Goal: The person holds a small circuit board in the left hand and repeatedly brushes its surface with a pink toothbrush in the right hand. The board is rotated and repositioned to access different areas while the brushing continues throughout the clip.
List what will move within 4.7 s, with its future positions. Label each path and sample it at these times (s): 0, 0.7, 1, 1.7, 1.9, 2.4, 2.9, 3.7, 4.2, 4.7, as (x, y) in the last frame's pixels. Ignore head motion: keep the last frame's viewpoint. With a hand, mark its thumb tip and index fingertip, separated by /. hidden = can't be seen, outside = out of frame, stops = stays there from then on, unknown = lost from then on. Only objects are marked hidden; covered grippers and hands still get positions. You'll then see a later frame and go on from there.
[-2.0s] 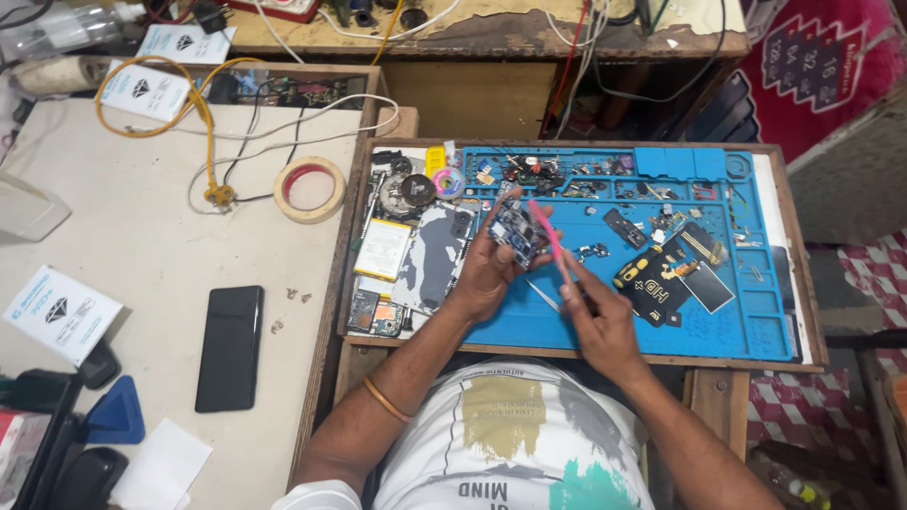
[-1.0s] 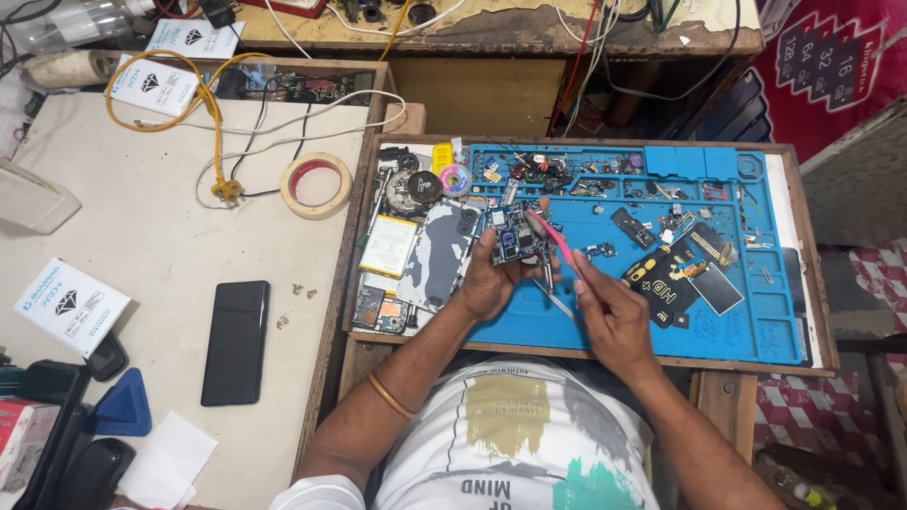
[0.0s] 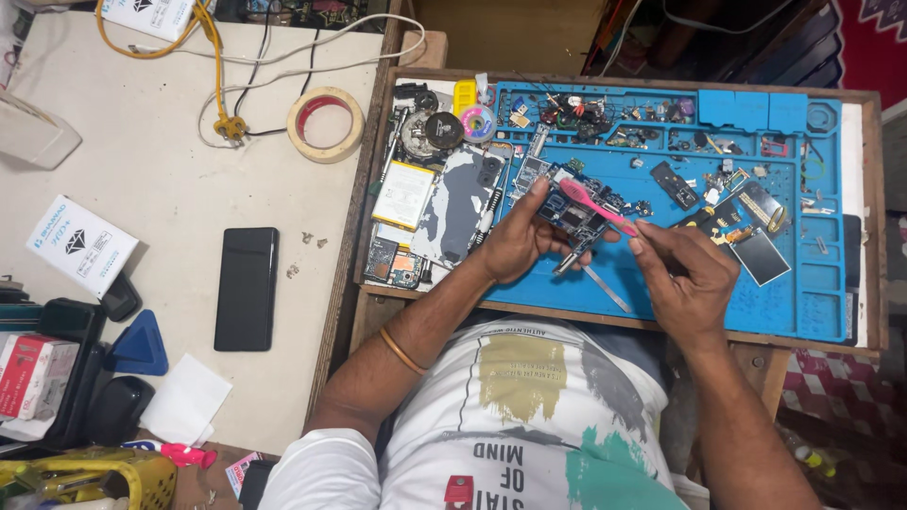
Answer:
small blue circuit board: (578, 213) (584, 215) (592, 224) (609, 236) (608, 237) (601, 221) (550, 183) (580, 203) stops
pink toothbrush: (624, 225) (671, 218) (662, 215) (683, 218) (682, 220) (672, 213) (640, 223) (657, 208) (617, 235) (612, 233)
left hand: (537, 178)/(600, 204) (590, 222)/(592, 239) (603, 242)/(599, 256) (575, 211)/(597, 228) (576, 213)/(596, 234) (596, 236)/(608, 239) (550, 186)/(561, 192) (582, 219)/(588, 206) (577, 222)/(578, 202) (573, 220)/(576, 205)
right hand: (637, 244)/(645, 224) (633, 246)/(635, 231) (630, 251)/(631, 247) (644, 250)/(648, 244) (643, 251)/(646, 245) (641, 249)/(639, 242) (651, 251)/(655, 218) (666, 242)/(675, 215) (632, 260)/(636, 234) (625, 256)/(628, 229)

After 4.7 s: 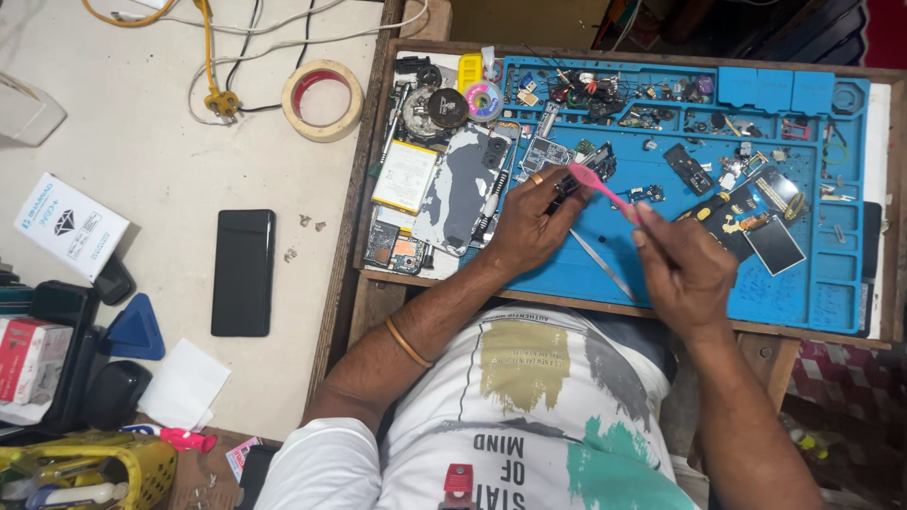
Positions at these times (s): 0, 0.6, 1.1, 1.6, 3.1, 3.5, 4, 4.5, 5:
small blue circuit board: (584, 177) (581, 172) (559, 149) (553, 149) (547, 132) (605, 186) (592, 169) (526, 153) (505, 151)
pink toothbrush: (624, 208) (639, 195) (661, 182) (630, 198) (658, 180) (622, 202) (635, 194) (634, 195) (600, 229)
left hand: (582, 194)/(586, 178) (586, 190)/(590, 188) (549, 155)/(565, 163) (539, 151)/(559, 164) (527, 142)/(575, 136) (592, 206)/(608, 158) (599, 207)/(621, 203) (554, 160)/(578, 159) (529, 156)/(552, 148)
right hand: (637, 233)/(641, 204) (645, 228)/(657, 200) (669, 213)/(675, 184) (644, 227)/(649, 195) (642, 226)/(635, 207) (591, 248)/(596, 239) (613, 240)/(615, 239) (641, 233)/(650, 195) (618, 255)/(612, 222)

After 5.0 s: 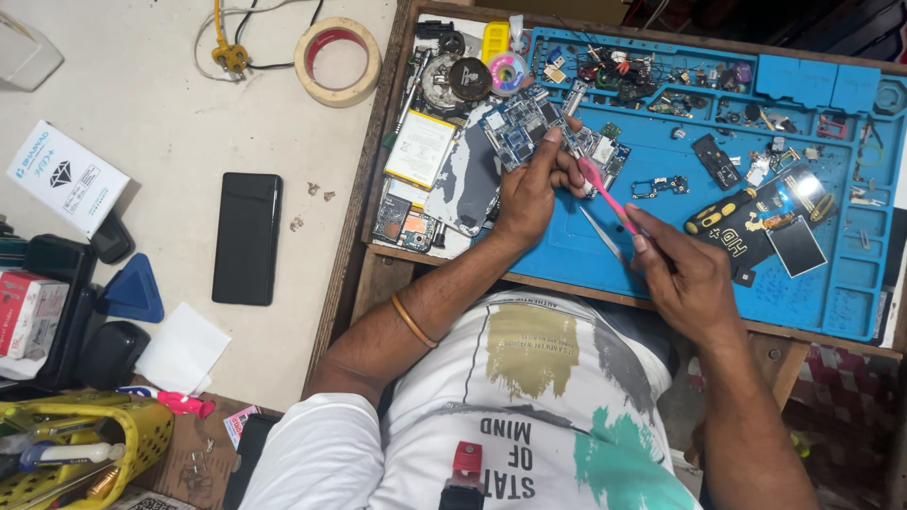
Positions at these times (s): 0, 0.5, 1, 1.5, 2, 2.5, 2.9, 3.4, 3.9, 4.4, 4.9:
small blue circuit board: (526, 125) (523, 121) (587, 142) (596, 149) (588, 147) (569, 128) (572, 136) (595, 152) (609, 176) (552, 124) (567, 132)
pink toothbrush: (621, 214) (620, 208) (654, 179) (662, 174) (669, 176) (685, 173) (664, 176) (648, 177) (646, 176) (676, 184) (645, 194)
left hand: (551, 131)/(576, 125) (544, 133)/(575, 130) (592, 155)/(637, 164) (603, 164)/(649, 140) (590, 158)/(644, 142) (571, 141)/(610, 118) (569, 145)/(617, 118) (594, 164)/(644, 180) (561, 189)/(646, 127) (518, 133)/(560, 90) (524, 135)/(589, 102)
right hand: (637, 242)/(634, 208) (638, 234)/(634, 201) (643, 226)/(638, 205) (622, 241)/(639, 199) (622, 245)/(645, 216) (667, 225)/(662, 204) (644, 227)/(645, 211) (628, 234)/(632, 217) (677, 224)/(659, 241) (683, 219)/(698, 183) (657, 227)/(665, 191)

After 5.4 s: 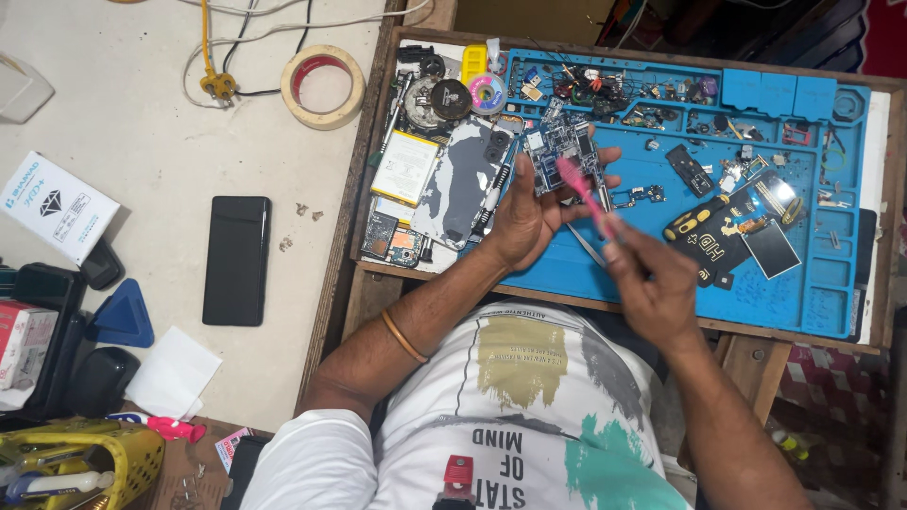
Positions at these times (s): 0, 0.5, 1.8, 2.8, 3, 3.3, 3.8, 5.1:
small blue circuit board: (561, 152) (574, 157) (540, 158) (559, 160) (572, 173) (570, 170) (588, 181) (582, 178)
pink toothbrush: (597, 213) (591, 218) (586, 206) (576, 222) (602, 200) (609, 200) (621, 201) (614, 207)
left hand: (515, 161)/(589, 141) (571, 204)/(585, 127) (522, 178)/(566, 130) (549, 195)/(569, 127) (558, 204)/(586, 134) (532, 183)/(598, 136) (556, 208)/(617, 163) (571, 211)/(603, 137)
right hand: (612, 252)/(616, 219) (601, 265)/(603, 228) (588, 253)/(599, 206) (577, 272)/(585, 221) (596, 253)/(609, 202) (609, 242)/(622, 198) (618, 241)/(631, 197) (619, 244)/(625, 203)

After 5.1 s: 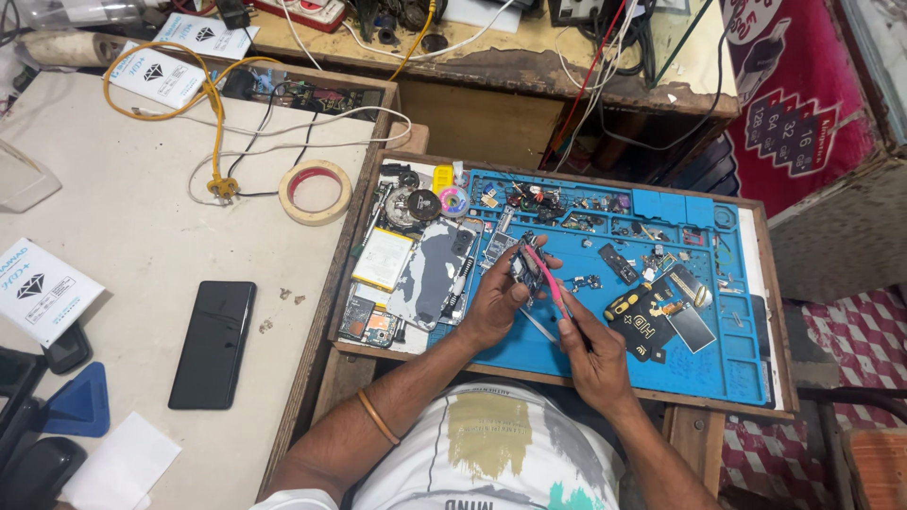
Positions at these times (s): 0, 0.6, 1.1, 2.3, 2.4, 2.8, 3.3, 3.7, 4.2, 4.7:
small blue circuit board: (527, 269) (529, 265) (522, 264) (519, 263) (522, 261) (515, 259) (501, 250) (527, 266) (507, 250) (541, 274)
pink toothbrush: (556, 293) (560, 283) (555, 282) (548, 291) (539, 300) (543, 293) (538, 292) (556, 286) (562, 293) (560, 294)
left hand: (520, 293)/(541, 239) (524, 293)/(537, 236) (510, 293)/(527, 234) (516, 292)/(524, 230) (524, 292)/(519, 228) (517, 290)/(515, 227) (500, 275)/(500, 224) (519, 294)/(532, 237) (477, 263)/(520, 223) (548, 316)/(541, 247)
right hand: (563, 324)/(564, 290) (566, 315)/(567, 281) (563, 315)/(563, 281) (561, 326)/(558, 291) (556, 336)/(547, 302) (555, 327)/(547, 295) (549, 329)/(544, 296) (564, 320)/(560, 286) stops

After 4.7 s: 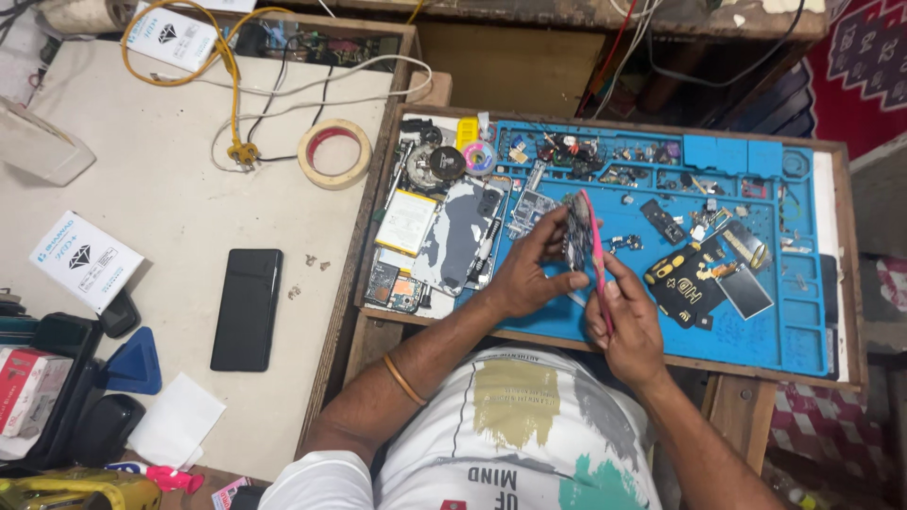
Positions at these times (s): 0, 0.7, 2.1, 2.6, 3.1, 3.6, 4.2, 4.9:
small blue circuit board: (577, 235) (576, 243) (554, 232) (525, 206) (543, 222) (517, 199) stops
pink toothbrush: (598, 256) (589, 259) (573, 257) (551, 268) (571, 254) (553, 272) (621, 243) (598, 252)
left hand: (584, 282)/(577, 205) (583, 292)/(593, 219) (546, 262)/(570, 204) (496, 214)/(537, 179) (528, 237)/(563, 195) (486, 204)/(526, 169) (463, 191)/(550, 181) (464, 191)/(554, 185)
right hand: (612, 285)/(595, 255) (597, 298)/(596, 257) (569, 301)/(582, 252) (554, 309)/(560, 262) (569, 300)/(577, 254) (560, 311)/(557, 268) (615, 284)/(617, 249) (600, 287)/(601, 255)

